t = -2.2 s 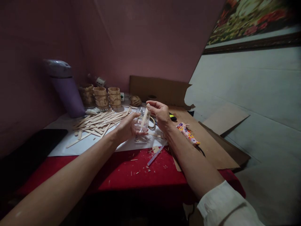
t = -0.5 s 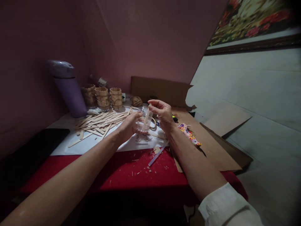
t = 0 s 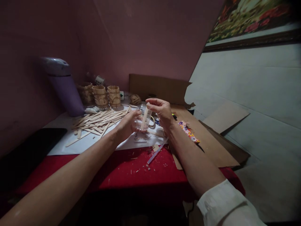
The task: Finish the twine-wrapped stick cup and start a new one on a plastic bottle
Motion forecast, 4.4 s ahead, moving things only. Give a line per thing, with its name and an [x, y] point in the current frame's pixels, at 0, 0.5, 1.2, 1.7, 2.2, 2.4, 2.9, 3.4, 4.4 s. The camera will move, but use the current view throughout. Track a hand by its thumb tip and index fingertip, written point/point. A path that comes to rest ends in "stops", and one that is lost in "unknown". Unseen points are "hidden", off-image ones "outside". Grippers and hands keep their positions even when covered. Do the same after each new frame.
clear cut plastic bottle: [142, 119] [142, 119] [142, 119] [141, 117] [141, 117] [142, 118] [129, 112] [130, 110] [127, 106]
wooden craft stick: [145, 116] [145, 117] [142, 111] [143, 111] [143, 111] [143, 111] [129, 104] [125, 100] [122, 101]
left hand: [143, 112]/[145, 113] [146, 113]/[147, 112] [145, 115]/[144, 112] [147, 115]/[143, 109] [147, 115]/[145, 110] [147, 114]/[145, 111] [135, 108]/[134, 108] [131, 105]/[129, 102] [127, 100]/[127, 101]
right hand: [145, 103]/[146, 101] [145, 104]/[146, 101] [145, 98]/[144, 106] [140, 108]/[143, 108] [141, 108]/[143, 108] [141, 106]/[143, 107] [137, 104]/[134, 109] [127, 114]/[132, 107] [142, 103]/[137, 108]

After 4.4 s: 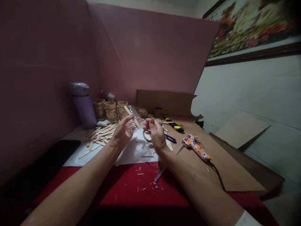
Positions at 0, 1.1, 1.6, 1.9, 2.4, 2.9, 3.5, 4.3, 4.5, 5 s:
clear cut plastic bottle: [135, 119] [136, 129] [134, 122] [137, 127] [138, 130] [139, 131] [139, 130] stops
wooden craft stick: [130, 115] [140, 129] [131, 116] [135, 119] [137, 119] [137, 120] [136, 120] [140, 119] stops
left hand: [135, 114]/[135, 115] [142, 126]/[132, 113] [134, 115]/[135, 116] [137, 118]/[141, 118] [139, 119]/[143, 120] [141, 119]/[144, 120] [142, 119]/[143, 121] [144, 118]/[146, 119] stops
right hand: [149, 116]/[144, 121] [153, 115]/[150, 125] [148, 119]/[147, 119] [137, 128]/[140, 117] [138, 128]/[139, 121] [139, 126]/[139, 124] [140, 127]/[140, 124] [139, 129]/[139, 116] stops

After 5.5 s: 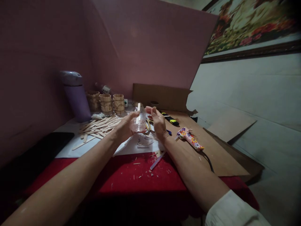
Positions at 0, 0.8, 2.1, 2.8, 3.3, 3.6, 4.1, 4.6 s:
clear cut plastic bottle: [138, 121] [147, 120] [147, 122] stops
wooden craft stick: [138, 113] [147, 112] [150, 115] [152, 115] [150, 118] stops
left hand: [141, 113]/[143, 114] [144, 118]/[148, 120] [146, 121]/[147, 121] [148, 119]/[149, 118] [151, 119]/[152, 115] [152, 121]/[151, 118] stops
right hand: [154, 106]/[144, 108] [151, 106]/[153, 116] stops

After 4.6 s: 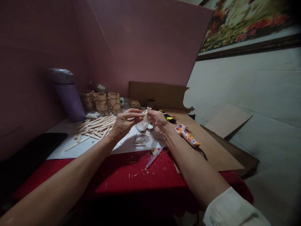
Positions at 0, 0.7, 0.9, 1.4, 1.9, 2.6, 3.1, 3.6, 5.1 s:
clear cut plastic bottle: [142, 121] [144, 120] [143, 120] [144, 120] [143, 120] [141, 122] [141, 121] [140, 121] [132, 116]
wooden craft stick: [145, 117] [147, 112] [146, 112] [146, 112] [146, 114] [142, 113] [138, 113] [136, 114] [128, 112]
left hand: [145, 119]/[145, 116] [145, 116]/[148, 115] [146, 118]/[148, 114] [146, 120]/[149, 116] [143, 115]/[147, 114] [144, 118]/[142, 110] [139, 111]/[145, 113] [139, 112]/[144, 113] [132, 108]/[133, 106]
right hand: [144, 104]/[149, 114] [145, 105]/[150, 114] [144, 106]/[150, 115] [144, 105]/[149, 115] [145, 106]/[150, 115] [141, 107]/[143, 113] [147, 102]/[143, 112] [143, 105]/[142, 112] [131, 116]/[134, 105]

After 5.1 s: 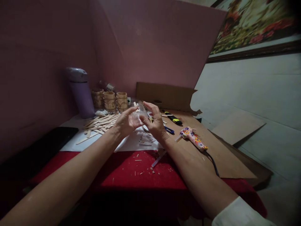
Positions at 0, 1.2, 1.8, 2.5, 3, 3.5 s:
clear cut plastic bottle: [140, 114] [138, 113] [134, 120] [134, 125] stops
wooden craft stick: [137, 110] [141, 116] [139, 121] stops
left hand: [140, 107]/[141, 106] [144, 124]/[137, 104] [143, 122]/[131, 104] [136, 107]/[132, 103] [134, 105]/[131, 102] [127, 101]/[129, 102]

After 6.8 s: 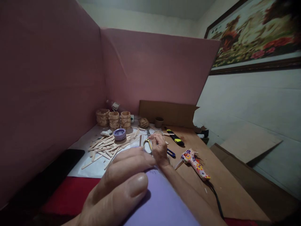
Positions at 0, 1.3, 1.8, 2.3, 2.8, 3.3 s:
purple thermos: hidden hidden hidden [96, 109] [90, 120] [92, 121]

